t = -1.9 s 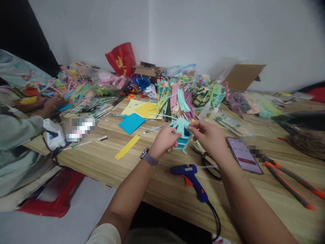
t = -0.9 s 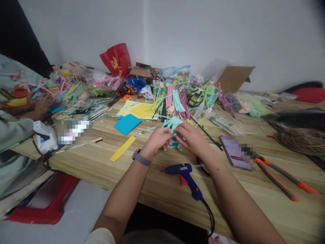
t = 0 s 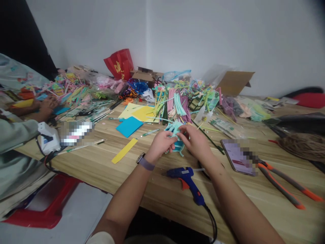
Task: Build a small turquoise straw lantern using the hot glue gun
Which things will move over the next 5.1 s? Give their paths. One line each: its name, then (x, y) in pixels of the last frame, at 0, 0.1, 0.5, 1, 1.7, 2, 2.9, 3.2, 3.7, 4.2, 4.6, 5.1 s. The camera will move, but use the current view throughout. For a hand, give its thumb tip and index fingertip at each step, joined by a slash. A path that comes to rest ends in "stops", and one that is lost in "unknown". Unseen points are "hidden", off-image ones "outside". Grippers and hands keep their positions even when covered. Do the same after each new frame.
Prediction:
turquoise straw lantern: (176, 136) (176, 136) (176, 134) (177, 133) (176, 134) (175, 134) (175, 134) (175, 134) (176, 134) (177, 133) (170, 132) (169, 133)
left hand: (177, 138)/(176, 140) (177, 138)/(177, 140) (177, 137)/(176, 141) (177, 138)/(177, 139) (177, 138)/(177, 139) (176, 138)/(177, 140) (176, 138)/(177, 138) (177, 140)/(177, 137) (177, 138)/(178, 139) (176, 136)/(177, 138) (170, 135)/(170, 138) (170, 136)/(169, 141)
right hand: (179, 134)/(177, 131) (179, 134)/(180, 130) (177, 133)/(179, 127) (178, 134)/(181, 126) (178, 134)/(180, 126) (178, 134)/(179, 126) (178, 137)/(177, 131) (178, 136)/(177, 131) (179, 136)/(177, 131) (183, 135)/(185, 134) (203, 144)/(203, 145) (198, 173)/(208, 184)

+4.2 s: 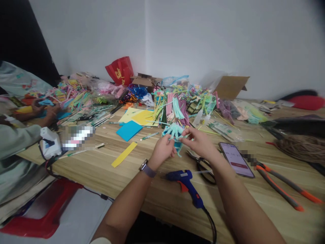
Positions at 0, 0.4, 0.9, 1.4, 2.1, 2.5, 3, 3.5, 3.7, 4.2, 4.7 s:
turquoise straw lantern: (175, 136) (168, 135) stops
blue hot glue gun: (184, 178) (184, 178) (184, 178) (195, 174) (196, 150) (192, 153) (190, 149) stops
left hand: (174, 139)/(175, 141) (168, 138)/(168, 141) stops
right hand: (181, 138)/(183, 137) (201, 146)/(200, 148) (197, 175)/(206, 186) (198, 191)/(202, 194) (186, 155)/(186, 155) (181, 154)/(182, 159) (179, 150)/(182, 156) (179, 148)/(180, 155) (178, 148)/(180, 155) (178, 147)/(180, 155) (178, 147)/(181, 158)

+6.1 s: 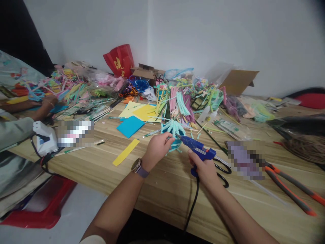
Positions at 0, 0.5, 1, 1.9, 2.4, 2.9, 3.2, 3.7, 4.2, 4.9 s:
right hand: (187, 149)/(192, 160) (186, 150)/(191, 160) (189, 146)/(191, 153) (187, 144)/(189, 153) (186, 144)/(190, 153) (186, 144)/(188, 151) (188, 144)/(191, 152) (189, 150)/(191, 157) stops

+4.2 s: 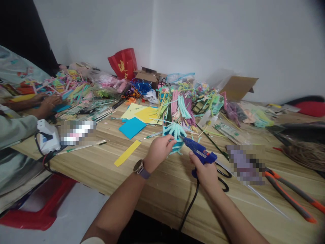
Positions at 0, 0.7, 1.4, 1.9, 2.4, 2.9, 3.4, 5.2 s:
blue hot glue gun: (200, 152) (200, 152) (201, 156) (199, 156) (199, 156) (199, 157) (199, 157) (197, 159)
right hand: (190, 152)/(191, 159) (191, 152)/(192, 159) (190, 156)/(190, 162) (190, 156)/(191, 164) (189, 157)/(192, 165) (189, 157)/(190, 164) (189, 157)/(189, 157) (188, 158)/(188, 165)

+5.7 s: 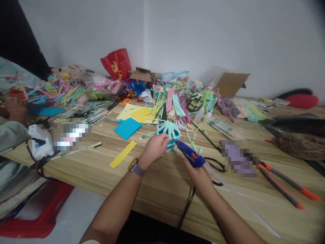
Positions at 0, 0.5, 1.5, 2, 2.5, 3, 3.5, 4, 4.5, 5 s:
blue hot glue gun: (191, 155) (190, 155) (194, 172) (192, 179) stops
short turquoise straw piece: (201, 150) (201, 150) (201, 150) (201, 150) (199, 149) (180, 137) hidden hidden hidden hidden

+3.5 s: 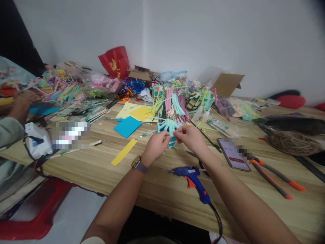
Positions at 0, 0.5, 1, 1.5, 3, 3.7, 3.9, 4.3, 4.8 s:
left hand: (171, 137)/(171, 140) (171, 137)/(171, 139) (171, 137)/(171, 140) (171, 136)/(171, 140) (176, 139)/(173, 131) stops
right hand: (175, 134)/(176, 137) (178, 132)/(178, 136) (174, 136)/(173, 128) (182, 135)/(179, 135) (180, 137)/(180, 142) (176, 130)/(179, 135) (176, 130)/(177, 133) stops

